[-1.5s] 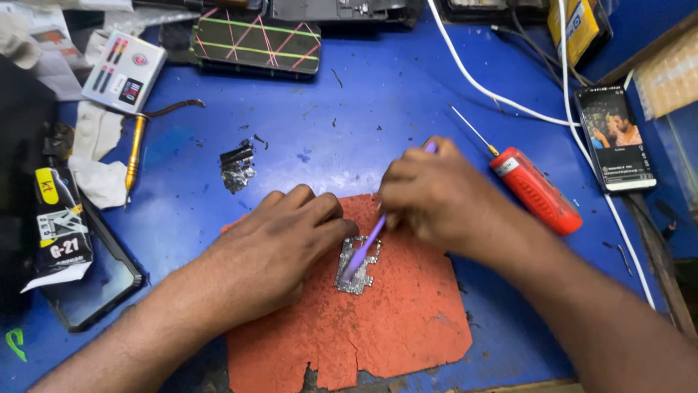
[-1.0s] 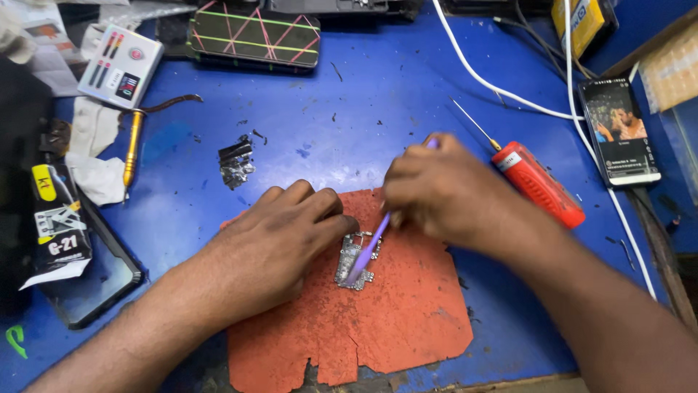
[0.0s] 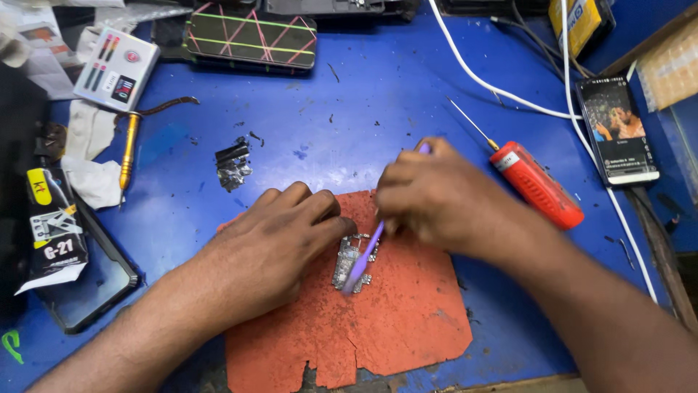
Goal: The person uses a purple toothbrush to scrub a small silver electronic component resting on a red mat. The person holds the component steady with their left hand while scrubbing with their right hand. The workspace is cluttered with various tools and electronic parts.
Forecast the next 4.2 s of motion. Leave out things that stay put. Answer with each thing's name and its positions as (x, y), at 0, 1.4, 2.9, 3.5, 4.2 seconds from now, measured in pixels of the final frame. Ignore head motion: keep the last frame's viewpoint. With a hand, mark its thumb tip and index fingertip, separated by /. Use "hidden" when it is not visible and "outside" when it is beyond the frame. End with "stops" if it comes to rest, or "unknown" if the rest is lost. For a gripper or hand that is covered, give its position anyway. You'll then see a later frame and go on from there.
right hand: (394, 219)/(395, 215) (387, 215)/(389, 215) (391, 205)/(390, 205) (394, 209)/(392, 211) (392, 216)/(392, 218)

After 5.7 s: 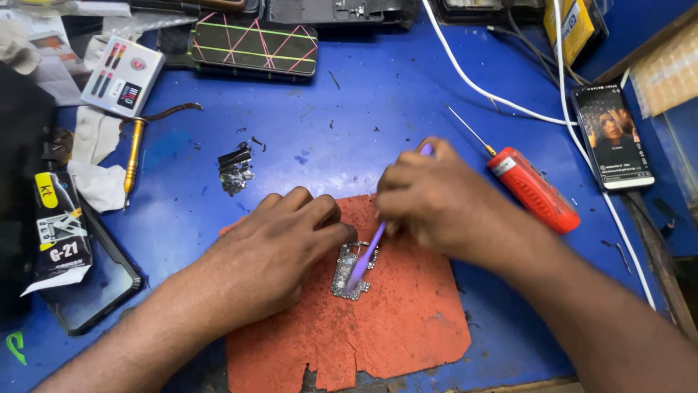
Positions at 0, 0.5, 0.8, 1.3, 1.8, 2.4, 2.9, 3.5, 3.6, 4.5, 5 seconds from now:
purple toothbrush: (381, 229) (384, 228) (376, 239) (379, 216) (364, 245) (370, 230) (385, 207) (377, 230) (390, 209) (378, 233) (390, 211)

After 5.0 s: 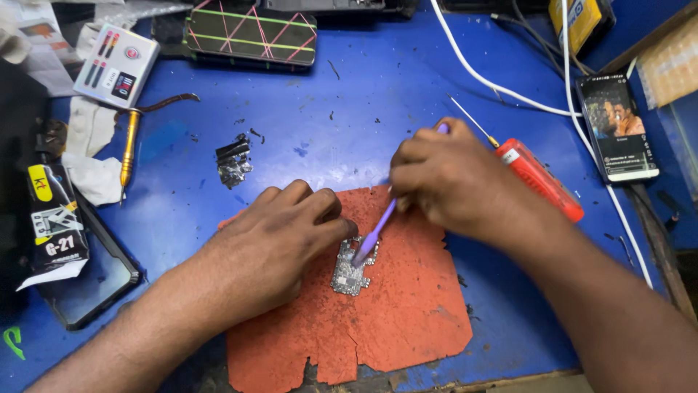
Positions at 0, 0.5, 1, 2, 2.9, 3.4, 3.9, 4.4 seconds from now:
purple toothbrush: (392, 206) (377, 234) (391, 208) (386, 221) (379, 226) (380, 230) (387, 209) (373, 234)
right hand: (395, 204)/(396, 206) (394, 222)/(396, 221) (395, 215)/(394, 216) (393, 219)/(398, 219) (392, 211)/(392, 216) (392, 219)/(391, 218) (396, 208)/(396, 208) (394, 220)/(395, 217)

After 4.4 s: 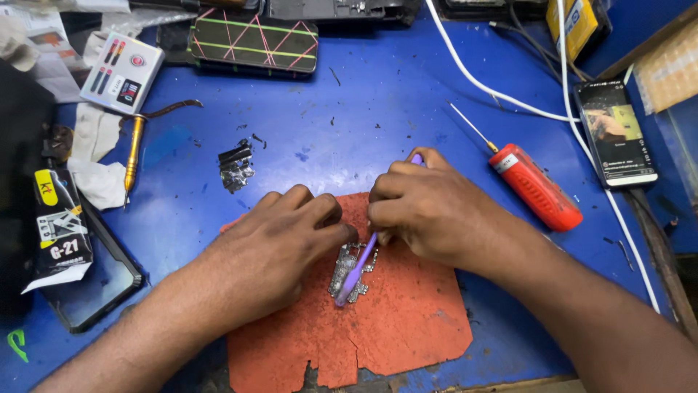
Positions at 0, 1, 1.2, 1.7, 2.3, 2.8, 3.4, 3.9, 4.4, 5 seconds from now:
purple toothbrush: (373, 239) (370, 244) (385, 219) (375, 235) (367, 244) (389, 213) (379, 227) (369, 234) (380, 219) (365, 241)

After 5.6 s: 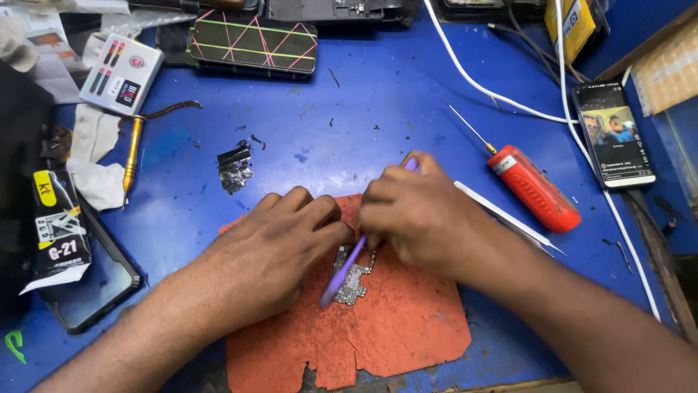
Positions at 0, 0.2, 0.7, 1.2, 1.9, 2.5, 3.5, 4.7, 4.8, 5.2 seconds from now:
purple toothbrush: (361, 242) (380, 214) (363, 243) (381, 214) (381, 216) (366, 243) (367, 245) (377, 230) (387, 210) (386, 210)
right hand: (382, 224)/(379, 223) (382, 221)/(384, 221) (388, 221)/(385, 226) (391, 218)/(388, 219) (387, 224)/(386, 222) (387, 229)/(388, 229) (392, 225)/(387, 224) (394, 225)/(393, 224) (394, 214)/(395, 214) (390, 208)/(390, 208)

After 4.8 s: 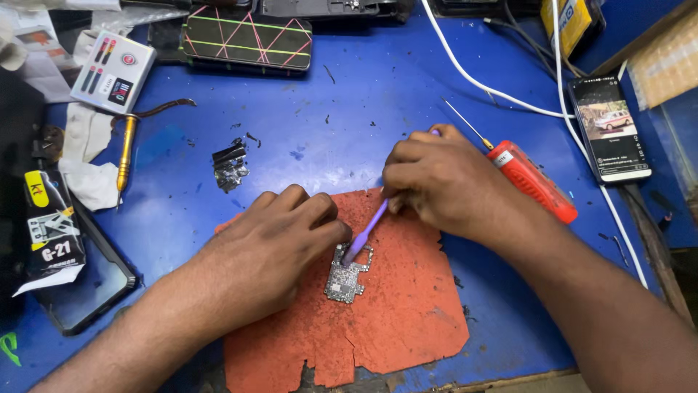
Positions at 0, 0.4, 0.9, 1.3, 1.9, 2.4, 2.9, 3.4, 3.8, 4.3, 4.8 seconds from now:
purple toothbrush: (383, 207) (382, 208) (361, 243) (367, 236) (367, 235) (384, 217) (369, 236) (386, 214) (384, 215) (362, 244) (370, 220)
left hand: (297, 262)/(341, 241) (297, 264)/(340, 243) (298, 261)/(340, 235) (296, 262)/(339, 238) (294, 261)/(336, 239) (302, 262)/(340, 241) (296, 259)/(336, 237) (300, 263)/(340, 240) (298, 263)/(336, 240) (303, 259)/(339, 233) (316, 260)/(336, 238)
right hand: (390, 212)/(391, 211) (386, 206)/(386, 206) (389, 224)/(388, 223) (387, 223)/(390, 222) (386, 223)/(386, 222) (392, 226)/(392, 225) (395, 220)/(394, 221) (386, 222)/(391, 222) (392, 214)/(390, 212) (392, 226)/(376, 225) (385, 212)/(379, 216)

